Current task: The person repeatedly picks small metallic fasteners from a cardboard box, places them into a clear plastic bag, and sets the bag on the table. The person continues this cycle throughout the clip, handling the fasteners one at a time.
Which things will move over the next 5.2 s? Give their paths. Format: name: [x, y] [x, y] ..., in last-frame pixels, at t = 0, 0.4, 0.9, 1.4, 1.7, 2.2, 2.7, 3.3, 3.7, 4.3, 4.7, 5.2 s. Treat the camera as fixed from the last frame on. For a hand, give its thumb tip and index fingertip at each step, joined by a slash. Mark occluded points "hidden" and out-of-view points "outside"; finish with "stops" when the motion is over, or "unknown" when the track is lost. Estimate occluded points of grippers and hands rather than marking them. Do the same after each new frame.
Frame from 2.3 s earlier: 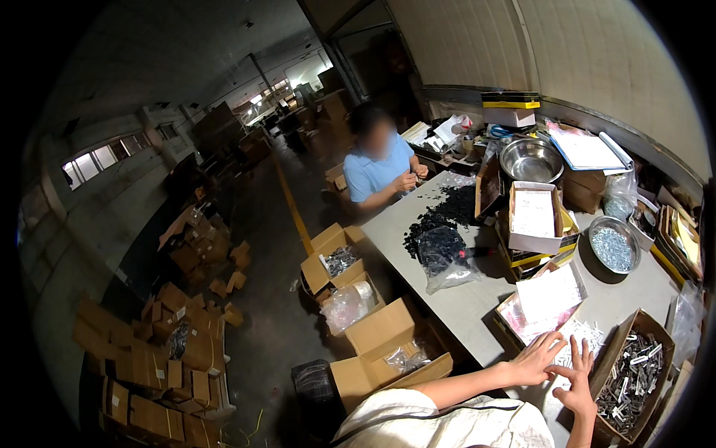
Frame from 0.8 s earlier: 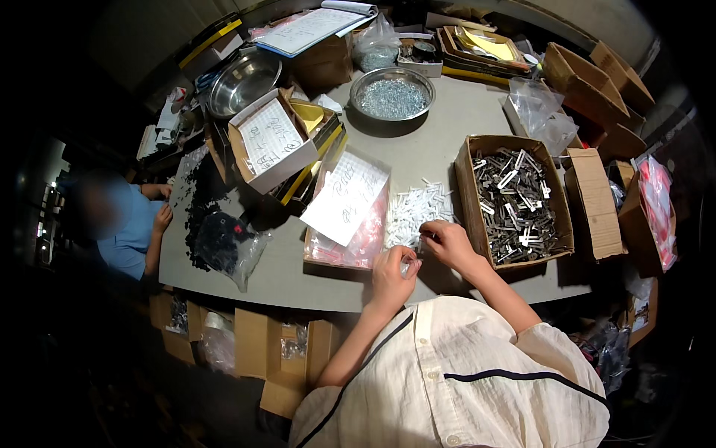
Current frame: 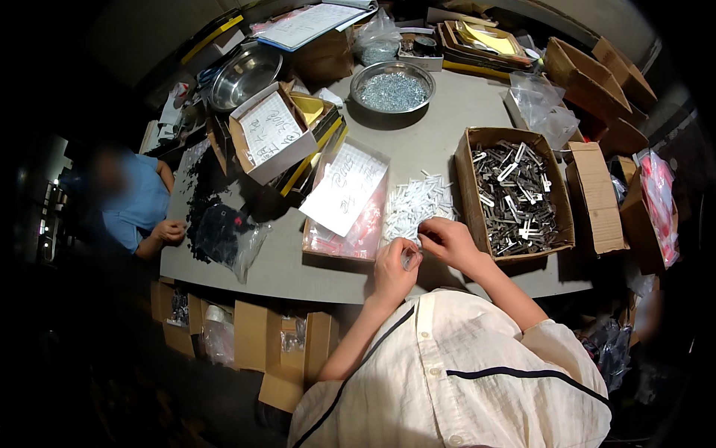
small clear zip bag: [408, 259] [419, 256] [420, 251] [408, 253] [407, 252] [406, 252] [407, 254] [410, 254] [413, 249] [447, 242] [459, 226] [436, 252]
bunch of slotted metal brackets: hidden hidden hidden hidden hidden hidden hidden hidden [488, 187] [489, 234] [463, 232] [433, 261]
left hand: [420, 255]/[413, 249] [435, 256]/[429, 247] [436, 251]/[431, 242] [424, 254]/[419, 247] [425, 253]/[419, 247] [422, 253]/[418, 247] [423, 254]/[419, 247] [427, 252]/[422, 246] [430, 247]/[425, 241] [466, 247]/[459, 233] [447, 224]/[451, 216] [428, 225]/[428, 227]
right hand: [423, 243]/[425, 237] [463, 230]/[452, 215] [488, 225]/[488, 210] [485, 212]/[487, 205] [500, 198]/[498, 193] [487, 213]/[489, 207] [488, 212]/[490, 207] [481, 210]/[483, 202] [484, 197]/[485, 194] [482, 244]/[468, 229] [471, 220]/[473, 213] [436, 230]/[441, 227]

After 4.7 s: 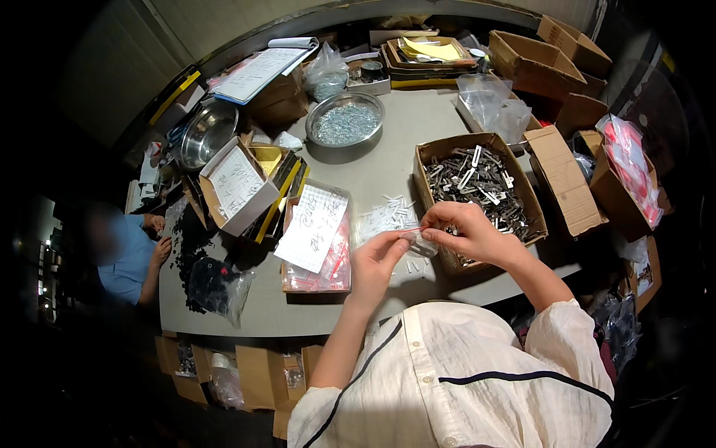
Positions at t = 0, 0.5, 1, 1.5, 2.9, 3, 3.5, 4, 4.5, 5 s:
small clear zip bag: [420, 243] [402, 273] [327, 307] [298, 370] hidden hidden hidden hidden hidden hidden
small clear zip bag: hidden hidden hidden hidden [399, 281] [399, 286] [393, 290] [383, 296] [395, 285] [402, 268]
bunch of slotted metal brackets: [423, 249] [398, 281] [336, 316] hidden hidden hidden hidden hidden hidden hidden
left hand: [406, 244]/[410, 235] [387, 249]/[387, 251] [297, 298]/[300, 298] [277, 364]/[273, 359] [398, 280]/[387, 281] [404, 281]/[394, 277] [394, 288]/[389, 282] [392, 295]/[385, 287] [409, 287]/[403, 279] [416, 270]/[410, 265]
right hand: [427, 236]/[428, 229] [395, 253]/[401, 248] [339, 271]/[345, 274] [347, 259]/[344, 255] [416, 284]/[401, 263] [431, 284]/[407, 273] [417, 282]/[411, 272] [411, 272]/[413, 268] [426, 261]/[420, 253] [445, 206]/[444, 201]

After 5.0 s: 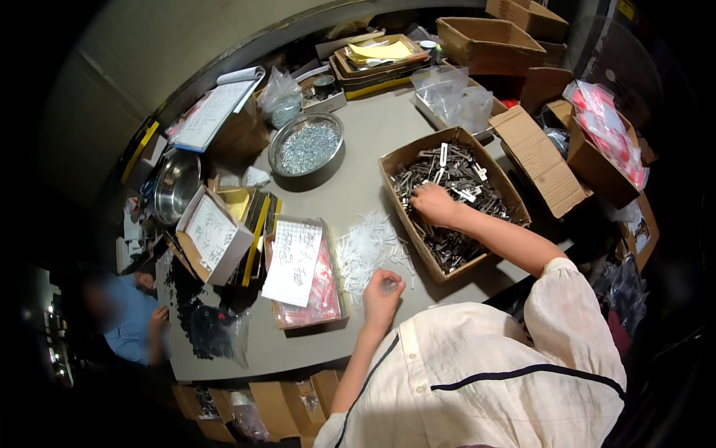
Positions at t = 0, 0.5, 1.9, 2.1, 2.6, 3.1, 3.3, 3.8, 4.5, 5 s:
small clear zip bag: [387, 286] [375, 288] [398, 272] [393, 273] [363, 300] [308, 348] [291, 371] [303, 413] hidden hidden
small clear zip bag: hidden hidden hidden hidden hidden hidden hidden hidden [352, 338] [384, 361]
bunch of slotted metal brackets: hidden hidden [403, 259] [403, 279] [359, 317] [321, 347] [303, 371] hidden hidden hidden
left hand: [402, 284]/[395, 280] [388, 284]/[383, 281] [415, 278]/[411, 262] [394, 269]/[394, 259] [355, 282]/[356, 283] [289, 342]/[295, 341] [276, 373]/[281, 371] [296, 378]/[292, 373] [345, 326]/[340, 320] [375, 362]/[374, 352]
right hand: [420, 211]/[419, 207] [424, 199]/[418, 190] [411, 275]/[403, 269] [404, 263]/[401, 253] [364, 286]/[367, 276] [315, 321]/[320, 319] [328, 306]/[330, 296] [332, 297]/[330, 288] [368, 290]/[369, 281] [402, 271]/[399, 261]

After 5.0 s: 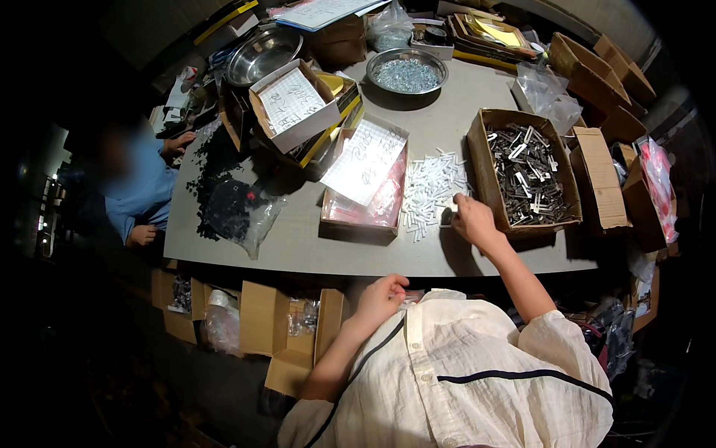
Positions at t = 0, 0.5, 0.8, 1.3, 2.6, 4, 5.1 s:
small clear zip bag: [411, 296] [410, 297] [402, 266] [444, 233] [441, 235] [431, 241] [447, 212]
bunch of slotted metal brackets: hidden hidden hidden hidden hidden [499, 154] [496, 181]
left hand: [402, 293]/[404, 283] [402, 297]/[403, 294] [402, 251]/[396, 255] [456, 236]/[441, 229] [457, 245]/[451, 223] [445, 243]/[440, 234] [460, 213]/[454, 199]
right hand: [457, 217]/[458, 206] [451, 232]/[451, 229] [448, 224]/[449, 218] [467, 216]/[465, 207] [506, 169]/[502, 160] [499, 153]/[502, 151] [502, 166]/[506, 161]

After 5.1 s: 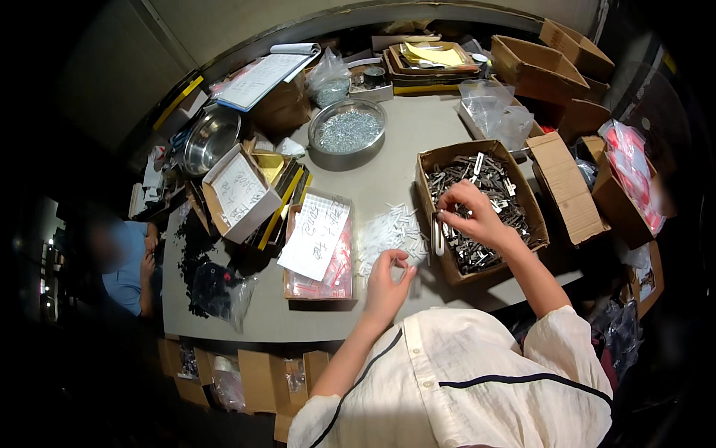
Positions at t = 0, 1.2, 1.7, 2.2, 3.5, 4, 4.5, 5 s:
small clear zip bag: [398, 272] [413, 273] [413, 272] [408, 262] [309, 327] [302, 372] [282, 386] hidden
bunch of slotted metal brackets: [440, 233] [421, 285] [420, 270] [414, 262] [320, 324] [306, 375] hidden hidden
left hand: [412, 269]/[403, 258] [423, 267]/[415, 254] [430, 279]/[427, 264] [405, 260]/[409, 249] [290, 316]/[296, 314] [288, 376]/[285, 372] [299, 316]/[296, 308] [349, 270]/[344, 263]
right hand: [443, 216]/[448, 209] [417, 265]/[422, 255] [431, 275]/[419, 265] [423, 253]/[420, 243] [334, 285]/[340, 280] [347, 274]/[349, 263] [359, 260]/[354, 260] [381, 248]/[371, 237]

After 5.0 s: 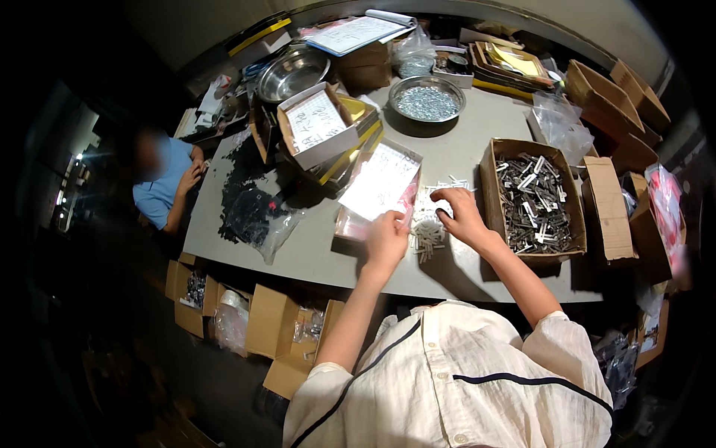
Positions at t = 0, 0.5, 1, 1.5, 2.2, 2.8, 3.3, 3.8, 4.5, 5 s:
small clear zip bag: hidden [427, 202] [431, 246] [443, 242] [423, 258] [426, 263] [427, 262] [435, 260] [439, 254] [428, 253]
left hand: [402, 226]/[399, 218] [370, 203]/[361, 213] [417, 221]/[418, 224] [439, 238]/[429, 235] [427, 258]/[424, 250] [436, 262]/[431, 256] [437, 261]/[431, 255] [439, 263]/[439, 251] [451, 255]/[447, 247] [440, 257]/[438, 250]
right hand: [439, 212]/[433, 200] [431, 211]/[430, 184] [429, 235]/[429, 234] [463, 246]/[453, 229] [447, 249]/[439, 239] [451, 255]/[454, 246] [450, 253]/[456, 246] [451, 260]/[447, 245] [501, 200]/[505, 198] [499, 177]/[502, 174]

